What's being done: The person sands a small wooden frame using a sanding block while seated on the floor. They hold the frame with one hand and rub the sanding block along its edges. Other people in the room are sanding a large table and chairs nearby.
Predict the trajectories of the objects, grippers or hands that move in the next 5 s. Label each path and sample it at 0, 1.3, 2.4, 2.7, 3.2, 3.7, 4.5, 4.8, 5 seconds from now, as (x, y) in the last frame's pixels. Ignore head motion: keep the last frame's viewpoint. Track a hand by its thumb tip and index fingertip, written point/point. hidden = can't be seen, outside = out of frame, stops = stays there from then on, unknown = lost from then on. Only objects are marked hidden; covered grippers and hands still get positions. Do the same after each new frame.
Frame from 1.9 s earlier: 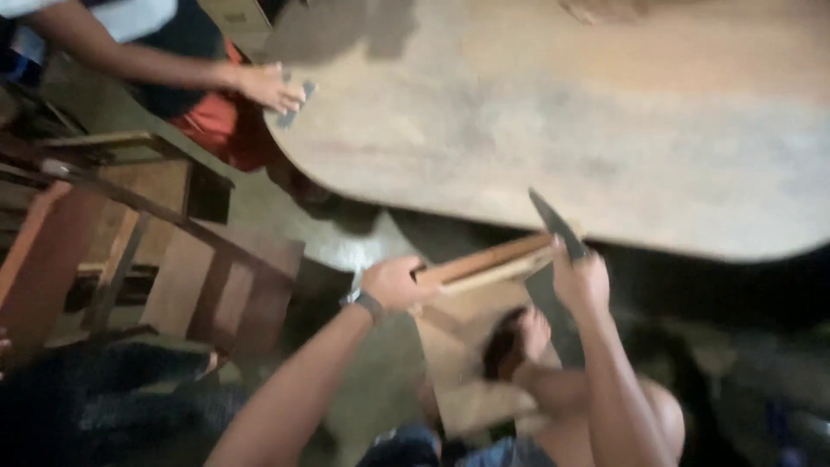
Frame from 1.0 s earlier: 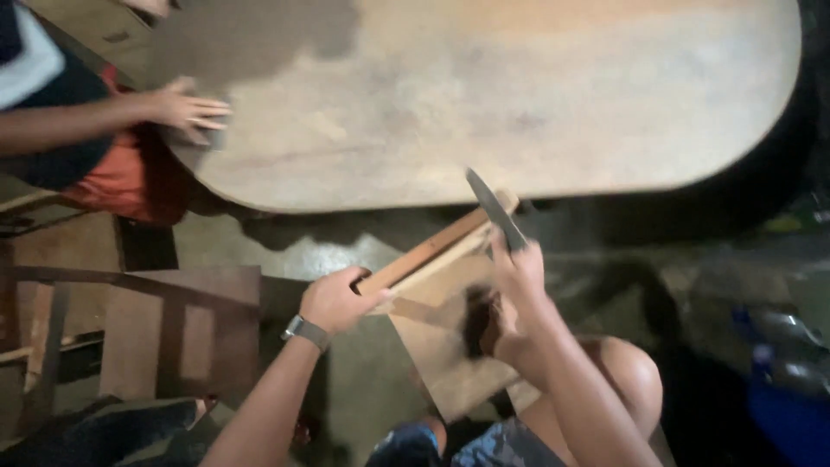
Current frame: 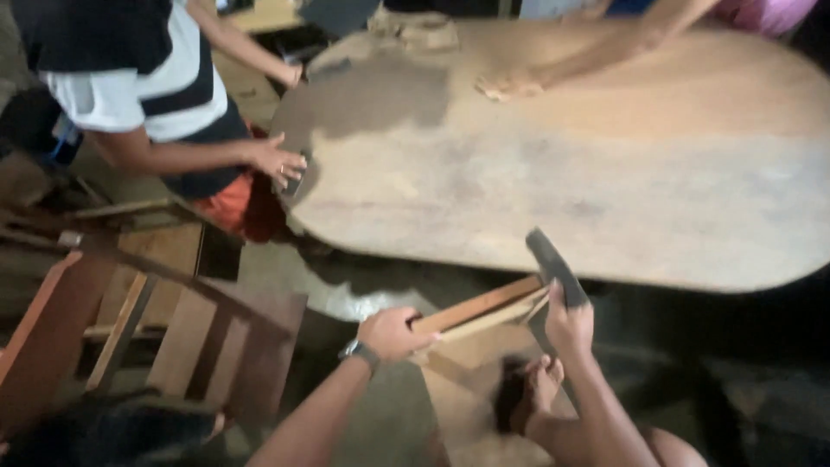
right hand: (555, 279)/(549, 305) (552, 284)/(555, 293) (552, 295)/(558, 320) (551, 291)/(554, 325) (559, 283)/(549, 308) (560, 279)/(551, 292) (558, 295)/(561, 320) (556, 301)/(557, 330) (548, 286)/(556, 315)

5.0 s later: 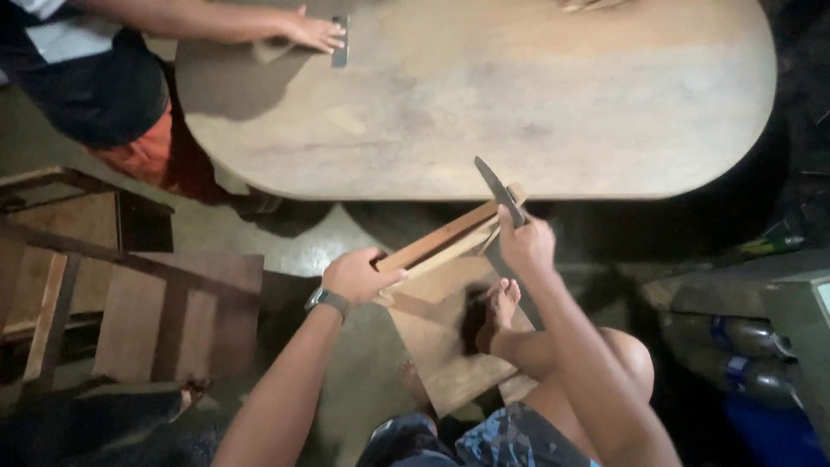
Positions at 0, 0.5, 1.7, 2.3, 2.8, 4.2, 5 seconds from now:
dark sanding block: (499, 192) (515, 201) (641, 176) (493, 203) (509, 207) (511, 198) (501, 200)
left hand: (408, 272)/(388, 262) (407, 272)/(387, 259) (391, 294)/(377, 274) (401, 278)/(384, 268) (408, 270)/(385, 270) stops
right hand: (505, 209)/(512, 236) (515, 205)/(512, 221) (650, 190)/(621, 210) (503, 226)/(500, 201) (513, 225)/(510, 250) (517, 207)/(515, 240) (506, 214)/(503, 194)

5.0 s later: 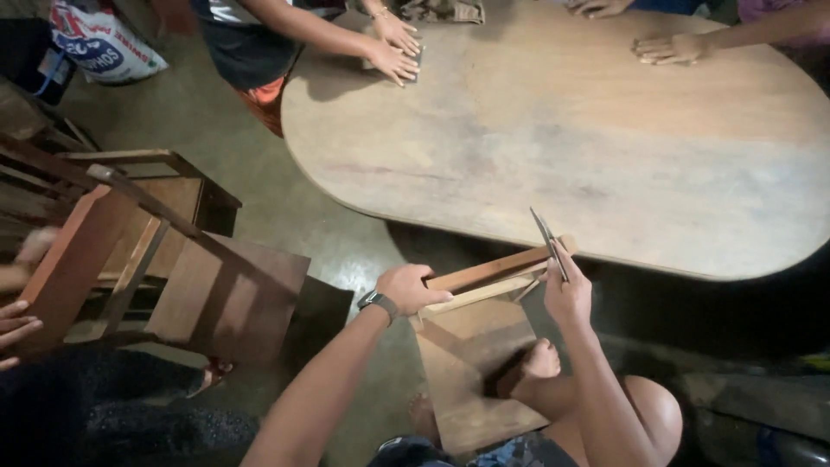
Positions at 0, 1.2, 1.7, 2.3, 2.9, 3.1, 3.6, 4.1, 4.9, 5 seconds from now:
dark sanding block: (550, 244) (547, 233) (547, 242) (551, 242) (559, 249) (549, 253) (551, 252) (552, 256) (549, 250) (557, 266)
right hand: (553, 257)/(552, 239) (547, 249)/(549, 239) (551, 256)/(551, 233) (554, 262)/(555, 248) (565, 267)/(545, 279) (553, 268)/(549, 257) (555, 268)/(552, 265) (549, 270)/(551, 255) (549, 269)/(550, 258) (559, 284)/(558, 261)

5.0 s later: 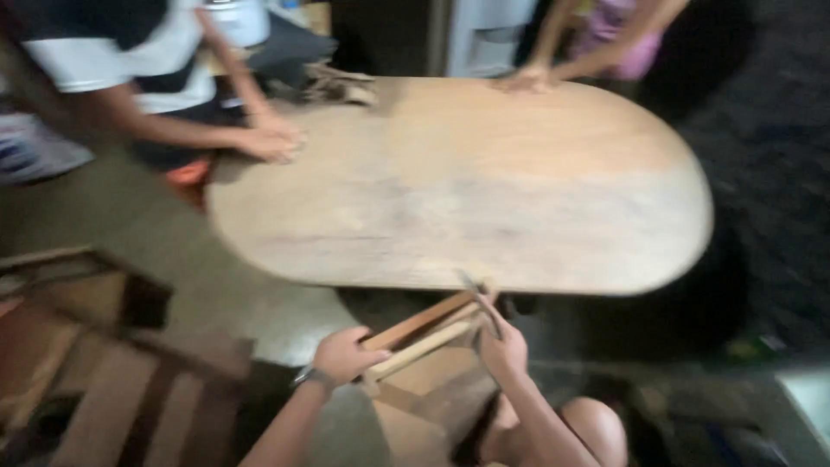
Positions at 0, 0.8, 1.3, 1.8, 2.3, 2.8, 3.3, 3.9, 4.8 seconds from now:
dark sanding block: (480, 304) (460, 289) (472, 298) (465, 290) (467, 291) (461, 279) (468, 277) (474, 280) (482, 274)
right hand: (485, 319)/(480, 298) (467, 311)/(464, 288) (475, 312)/(476, 301) (471, 303)/(473, 297) (474, 303)/(475, 296) (466, 295)/(467, 284) (472, 290)/(475, 315) (478, 290)/(479, 319) (484, 289)/(492, 316)

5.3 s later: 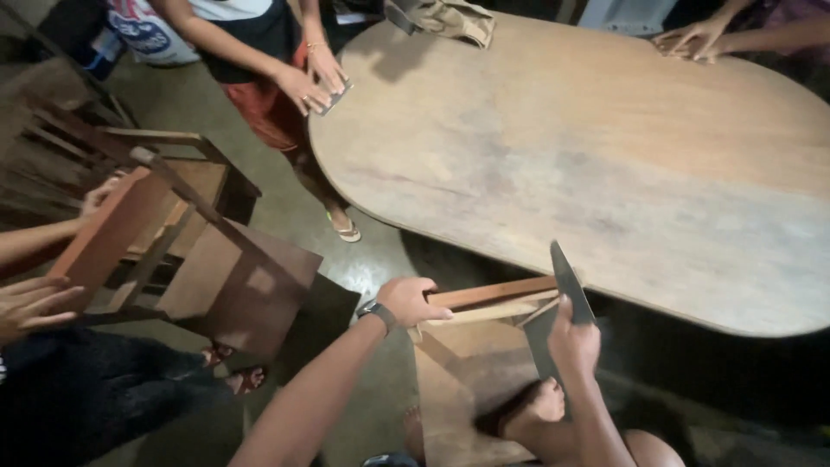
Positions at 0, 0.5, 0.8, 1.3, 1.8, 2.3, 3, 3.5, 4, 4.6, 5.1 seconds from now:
dark sanding block: (572, 284) (572, 276) (571, 284) (568, 267) (570, 275) (571, 288) (570, 277) (570, 287) (571, 278) stops
right hand: (566, 296)/(563, 326) (572, 282)/(567, 313) (574, 285)/(564, 317) (566, 281)/(559, 303) (564, 290)/(560, 316) (570, 291)/(561, 320) (566, 291)/(565, 324) (565, 286)/(564, 317) (568, 285)/(564, 317) (561, 285)/(561, 315) (565, 284)/(558, 308)

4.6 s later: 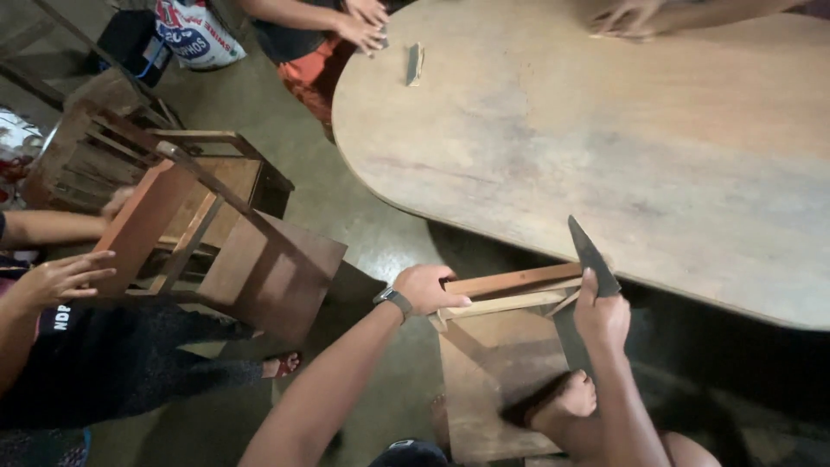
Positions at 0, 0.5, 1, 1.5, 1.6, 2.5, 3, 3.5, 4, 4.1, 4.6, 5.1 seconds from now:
right hand: (587, 270)/(588, 303) (591, 269)/(584, 295) (596, 267)/(598, 278) (590, 270)/(595, 281) (590, 279)/(594, 284) (594, 273)/(596, 294) (588, 271)/(590, 300) (596, 265)/(595, 290) (599, 266)/(593, 284) (601, 271)/(592, 294) (592, 283)/(583, 307) (600, 270)/(584, 293)

